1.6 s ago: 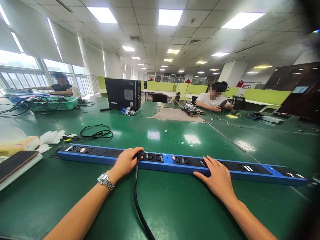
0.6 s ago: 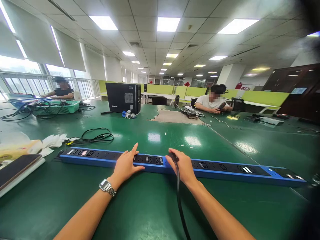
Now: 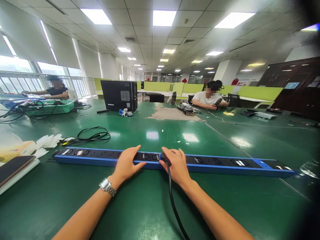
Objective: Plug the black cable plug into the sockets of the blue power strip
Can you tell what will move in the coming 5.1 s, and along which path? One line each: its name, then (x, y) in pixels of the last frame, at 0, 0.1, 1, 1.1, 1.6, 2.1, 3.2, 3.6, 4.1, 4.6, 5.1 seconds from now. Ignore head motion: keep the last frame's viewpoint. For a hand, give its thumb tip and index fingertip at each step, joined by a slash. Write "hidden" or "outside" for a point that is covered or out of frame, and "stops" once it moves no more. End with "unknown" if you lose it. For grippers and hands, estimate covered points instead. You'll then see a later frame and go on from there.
black power cable plug: (165, 158) (165, 159) (137, 156) (138, 156) (155, 147) (198, 156) (160, 156) (166, 156) (165, 156) (195, 157) (194, 160)
left hand: (146, 163)/(143, 146) (157, 165)/(157, 150) (138, 157)/(141, 152) (136, 158)/(140, 151) (135, 164)/(136, 146) (136, 164)/(136, 148) (156, 156)/(160, 150) (162, 159)/(167, 153) (161, 165)/(161, 148) (163, 166)/(161, 151) (181, 168)/(180, 153)
right hand: (162, 161)/(163, 149) (166, 164)/(174, 147) (166, 165)/(175, 154) (161, 164)/(169, 152) (150, 147)/(151, 141) (194, 157)/(193, 153) (188, 168)/(196, 155) (188, 167)/(196, 155) (163, 159)/(163, 152) (195, 159)/(194, 153) (189, 166)/(199, 152)

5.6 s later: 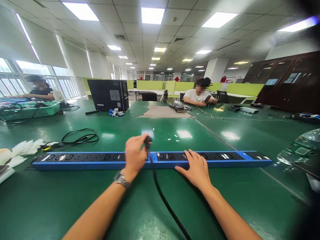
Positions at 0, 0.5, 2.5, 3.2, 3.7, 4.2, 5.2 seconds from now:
black power cable plug: (148, 141) (125, 157) (121, 154) (124, 155) (116, 165) (116, 168) (117, 168)
left hand: (147, 144)/(149, 137) (125, 159)/(129, 151) (123, 155)/(125, 149) (128, 165)/(124, 150) (118, 175)/(117, 160) (86, 176)/(83, 157) outside
right hand: (177, 165)/(184, 152) (176, 165)/(185, 152) (157, 163)/(165, 152) (125, 161)/(134, 151) (116, 172)/(129, 160) (116, 176)/(127, 161) (113, 174)/(116, 159)

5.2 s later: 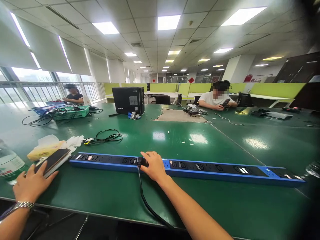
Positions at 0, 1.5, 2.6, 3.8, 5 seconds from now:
black power cable plug: (142, 161) (194, 165) (166, 163) (194, 165) (140, 164)
left hand: (59, 167)/(57, 158) (173, 171)/(172, 159) (164, 164)/(170, 158) (168, 171)/(166, 156) (142, 164)/(145, 157)
right hand: (140, 165)/(141, 155) (191, 169)/(191, 159) (188, 173)/(196, 161) (190, 166)/(191, 160) (172, 168)/(177, 156)

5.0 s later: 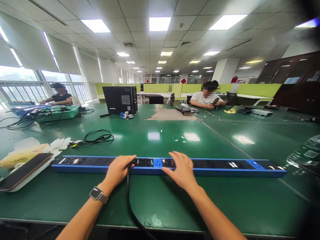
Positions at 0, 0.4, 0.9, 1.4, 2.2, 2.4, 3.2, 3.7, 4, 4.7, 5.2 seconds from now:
black power cable plug: (130, 164) (131, 161) (158, 160) (159, 162) (132, 162) (130, 163) (187, 161) (188, 160) (186, 159) (166, 154) (158, 163)
left hand: (132, 164)/(136, 157) (128, 168)/(129, 148) (134, 170)/(130, 149) (153, 169)/(154, 154) (134, 162)/(136, 157) (134, 169)/(130, 150) (135, 168)/(129, 149) (165, 170)/(162, 154) (185, 163)/(184, 151) (166, 155)/(168, 147) (157, 166)/(162, 154)
right hand: (164, 167)/(169, 154) (131, 162)/(129, 155) (158, 163)/(156, 157) (158, 170)/(163, 153) (159, 170)/(163, 155) (147, 170)/(150, 155) (188, 164)/(186, 157) (185, 162)/(184, 157) (184, 162)/(182, 157) (181, 173)/(191, 157) (168, 169)/(171, 155)

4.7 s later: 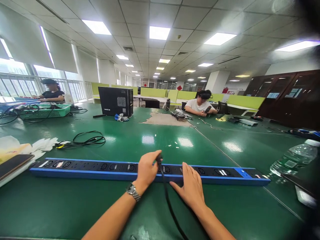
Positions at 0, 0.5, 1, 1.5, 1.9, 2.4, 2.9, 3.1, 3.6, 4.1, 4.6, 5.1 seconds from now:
black power cable plug: (159, 160) (150, 169) (176, 164) (179, 170) (178, 168) (120, 166) (126, 162) (162, 160) (180, 168) (169, 161) (151, 168) (156, 165)
left hand: (158, 161)/(162, 153) (149, 173)/(155, 160) (149, 177)/(149, 154) (157, 175)/(155, 156) (176, 168)/(182, 161) (123, 167)/(126, 160) (121, 175)/(122, 150) (124, 176)/(126, 161) (164, 176)/(164, 160) (165, 165)/(170, 155) (148, 171)/(155, 163) (146, 180)/(149, 156)
right hand: (173, 180)/(183, 164) (160, 176)/(163, 162) (172, 165)/(172, 159) (177, 171)/(175, 166) (175, 178)/(184, 163) (164, 172)/(169, 160) (124, 162)/(125, 157) (158, 160)/(158, 154) (176, 169)/(175, 164) (176, 180)/(183, 165) (155, 177)/(158, 160) (153, 167)/(154, 158)

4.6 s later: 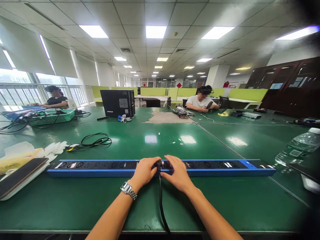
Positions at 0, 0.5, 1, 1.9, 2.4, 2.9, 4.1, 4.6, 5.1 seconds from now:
black power cable plug: (158, 164) (163, 161) (186, 163) (132, 163) (130, 164) (136, 155) (157, 165) (128, 166) (132, 164)
left hand: (156, 167)/(162, 159) (154, 175)/(155, 153) (167, 170)/(165, 155) (133, 166)/(134, 160) (130, 174)/(131, 150) (132, 172)/(132, 154) (160, 166)/(162, 158) (132, 164)/(132, 158) (132, 165)/(137, 159)
right hand: (163, 172)/(164, 157) (160, 162)/(160, 155) (182, 164)/(182, 158) (176, 169)/(184, 155) (131, 168)/(128, 160) (134, 159)/(135, 152) (165, 175)/(169, 160) (166, 175)/(168, 161) (139, 171)/(141, 158)

